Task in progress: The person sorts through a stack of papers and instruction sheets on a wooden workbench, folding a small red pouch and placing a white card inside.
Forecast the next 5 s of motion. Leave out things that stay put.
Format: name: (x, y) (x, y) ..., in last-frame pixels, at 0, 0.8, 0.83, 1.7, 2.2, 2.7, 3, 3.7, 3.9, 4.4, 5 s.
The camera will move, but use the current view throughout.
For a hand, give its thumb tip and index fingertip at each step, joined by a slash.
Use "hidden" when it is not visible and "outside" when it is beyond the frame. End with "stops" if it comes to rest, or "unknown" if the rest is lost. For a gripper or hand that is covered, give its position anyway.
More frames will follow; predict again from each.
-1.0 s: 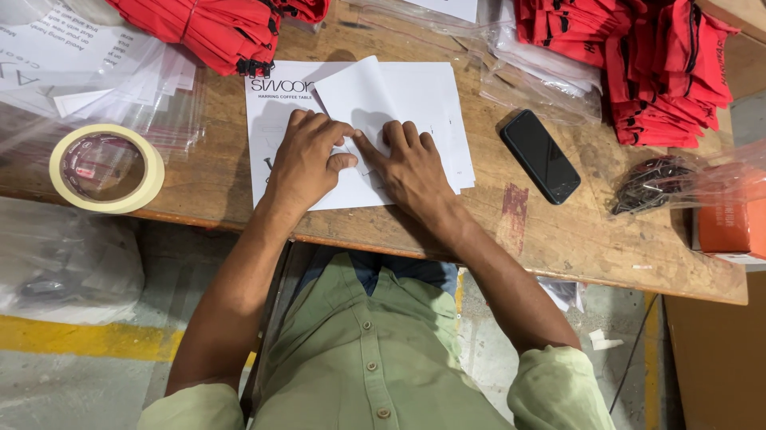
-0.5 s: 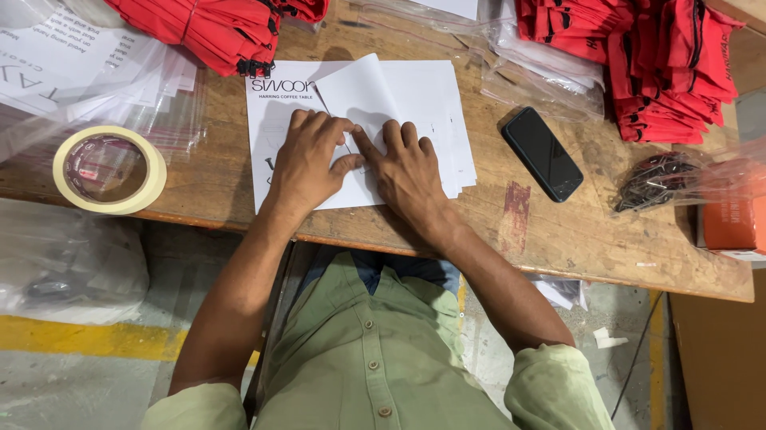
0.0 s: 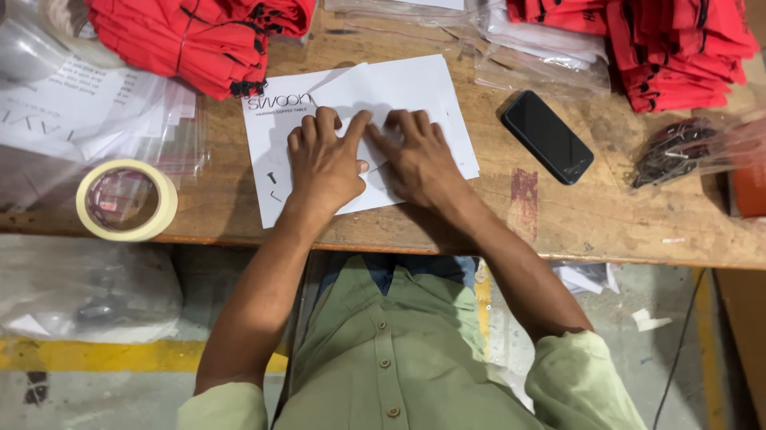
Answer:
folded white paper sheet: (358, 122) (378, 135) (378, 135) (372, 142) (359, 136) (354, 134) (371, 143) (366, 124) (366, 131) (321, 132) (373, 151)
red HARDWARE pouch: hidden hidden hidden hidden hidden hidden hidden hidden hidden outside (365, 105)
left hand: (362, 169)/(366, 119) (344, 164)/(405, 129) (344, 163)/(405, 130) (359, 162)/(401, 136) (365, 165)/(369, 141) (352, 168)/(370, 137) (352, 173)/(373, 141) (345, 165)/(350, 130) (358, 170)/(349, 132) (319, 176)/(298, 161) (330, 146)/(317, 124)
right hand: (389, 165)/(370, 125) (424, 174)/(412, 149) (424, 174)/(412, 148) (426, 180)/(414, 146) (385, 128)/(382, 117) (402, 148)/(399, 134) (413, 164)/(420, 156) outside outside outside (446, 124)/(440, 74)

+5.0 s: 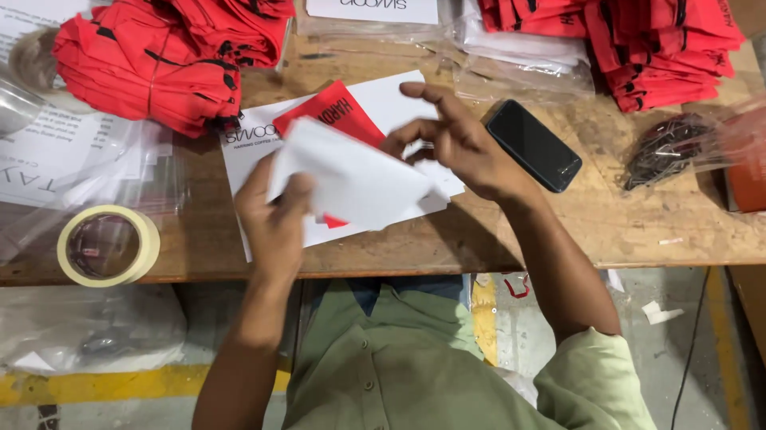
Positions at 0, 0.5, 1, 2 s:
folded white paper sheet: (347, 176) (435, 142) (404, 147) (427, 176)
red HARDWARE pouch: (335, 129) (332, 137) (340, 140) (313, 149)
left hand: (301, 175)/(289, 151) (387, 169)/(384, 142) (384, 172)/(380, 156) (358, 180)/(352, 178)
right hand: (420, 142)/(412, 90) (442, 166)/(473, 102) (413, 172)/(406, 180) (440, 207)/(481, 148)

